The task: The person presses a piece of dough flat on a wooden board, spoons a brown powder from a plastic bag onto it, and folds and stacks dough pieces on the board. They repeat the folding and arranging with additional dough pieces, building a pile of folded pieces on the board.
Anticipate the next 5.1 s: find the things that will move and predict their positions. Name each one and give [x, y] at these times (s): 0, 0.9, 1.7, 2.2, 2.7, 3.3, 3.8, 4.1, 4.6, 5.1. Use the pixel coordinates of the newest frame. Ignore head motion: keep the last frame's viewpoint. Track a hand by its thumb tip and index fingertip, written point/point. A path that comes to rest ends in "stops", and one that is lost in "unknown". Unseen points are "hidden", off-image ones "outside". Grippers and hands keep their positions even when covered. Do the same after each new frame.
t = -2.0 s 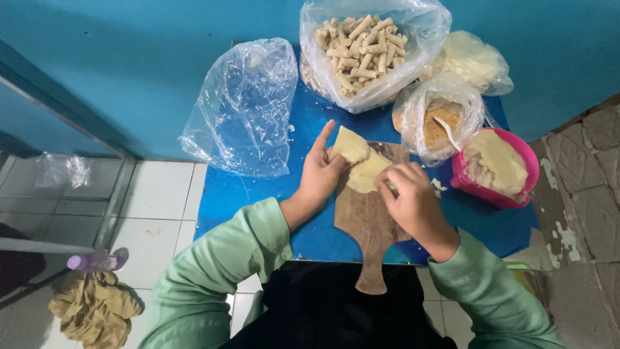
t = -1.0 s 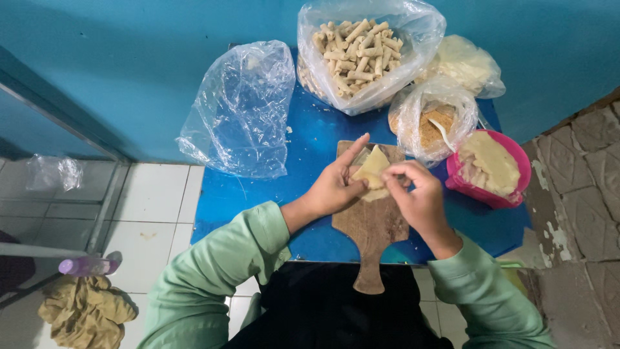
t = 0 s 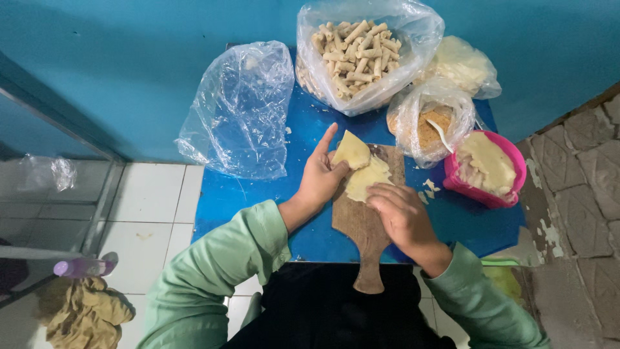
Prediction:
stack of thin dough sheets: [351, 151] [369, 164] [367, 164] [367, 166] [368, 166] [365, 167] [366, 171] [363, 167] [351, 153] [353, 155]
thin pale dough sheet: [366, 183] [370, 199] [370, 199] [370, 199] [370, 199] [370, 199] [370, 199] [370, 199] hidden hidden
thin pale dough sheet: hidden hidden hidden hidden hidden hidden [379, 168] [410, 159] [367, 189] [365, 192]
left hand: [348, 165]/[334, 126] [358, 184]/[355, 133] [359, 181]/[352, 131] [368, 189]/[356, 132] [368, 187]/[358, 132] [367, 187]/[358, 133] [363, 184]/[357, 134] [356, 176]/[348, 132] [348, 163]/[331, 124] [351, 164]/[335, 125]
right hand: [377, 205]/[370, 201] [375, 178]/[376, 172] [376, 183]/[378, 170] [379, 180]/[379, 174] [373, 185]/[378, 176] [374, 186]/[377, 181] [396, 170]/[392, 166] [432, 153]/[428, 150] [374, 207]/[374, 202] [368, 215]/[369, 208]

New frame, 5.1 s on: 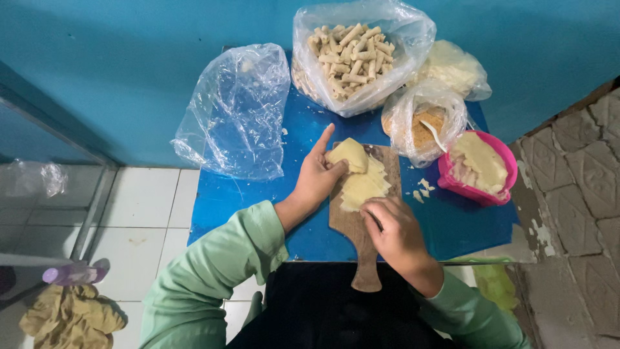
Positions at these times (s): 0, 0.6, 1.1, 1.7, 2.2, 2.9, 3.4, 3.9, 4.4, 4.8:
stack of thin dough sheets: [349, 156] [366, 173] [358, 167] [346, 155] [350, 159] [351, 159] [355, 160] [365, 170] [367, 176] [354, 166]
thin pale dough sheet: hidden hidden [411, 166] [359, 201] [363, 209] stops
thin pale dough sheet: hidden hidden hidden hidden hidden hidden hidden hidden [378, 177] [421, 182]
left hand: [346, 165]/[330, 126] [363, 194]/[361, 139] [350, 179]/[348, 138] [342, 167]/[335, 130] [347, 169]/[339, 132] [348, 171]/[342, 132] [351, 173]/[345, 134] [359, 185]/[359, 138] [369, 194]/[373, 149] [349, 170]/[344, 137]
right hand: [364, 215]/[365, 208] [371, 193]/[377, 184] [429, 168]/[426, 165] [363, 221]/[365, 215] [362, 238]/[365, 219] [385, 207]/[389, 206] [379, 212]/[387, 213] [383, 198]/[388, 187] [386, 190]/[386, 185] [435, 184]/[432, 182]

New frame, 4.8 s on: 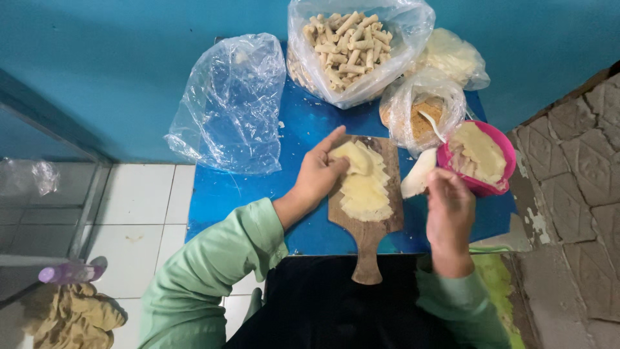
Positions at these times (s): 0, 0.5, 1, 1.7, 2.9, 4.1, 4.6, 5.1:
stack of thin dough sheets: [352, 158] [350, 156] [367, 169] [361, 163] [369, 194] [341, 207] [330, 201] [353, 212]
thin pale dough sheet: [419, 174] [365, 200] [363, 210] [363, 210] hidden hidden hidden hidden
thin pale dough sheet: hidden hidden hidden [425, 180] [366, 221] [366, 221] hidden hidden
thin pale dough sheet: hidden hidden hidden hidden hidden [399, 190] [364, 218] [362, 229]
left hand: [347, 163]/[341, 129] [347, 160]/[341, 127] [363, 187]/[367, 136] [353, 171]/[359, 138] [367, 190]/[374, 181] [333, 203]/[337, 191] [330, 209]/[326, 188] [331, 220]/[346, 206]
right hand: [434, 175]/[430, 173] [369, 217]/[367, 210] [375, 201]/[384, 187] [443, 182]/[442, 184] [380, 209]/[389, 193] [401, 201]/[403, 195] [379, 236]/[372, 229] [365, 224]/[373, 216]

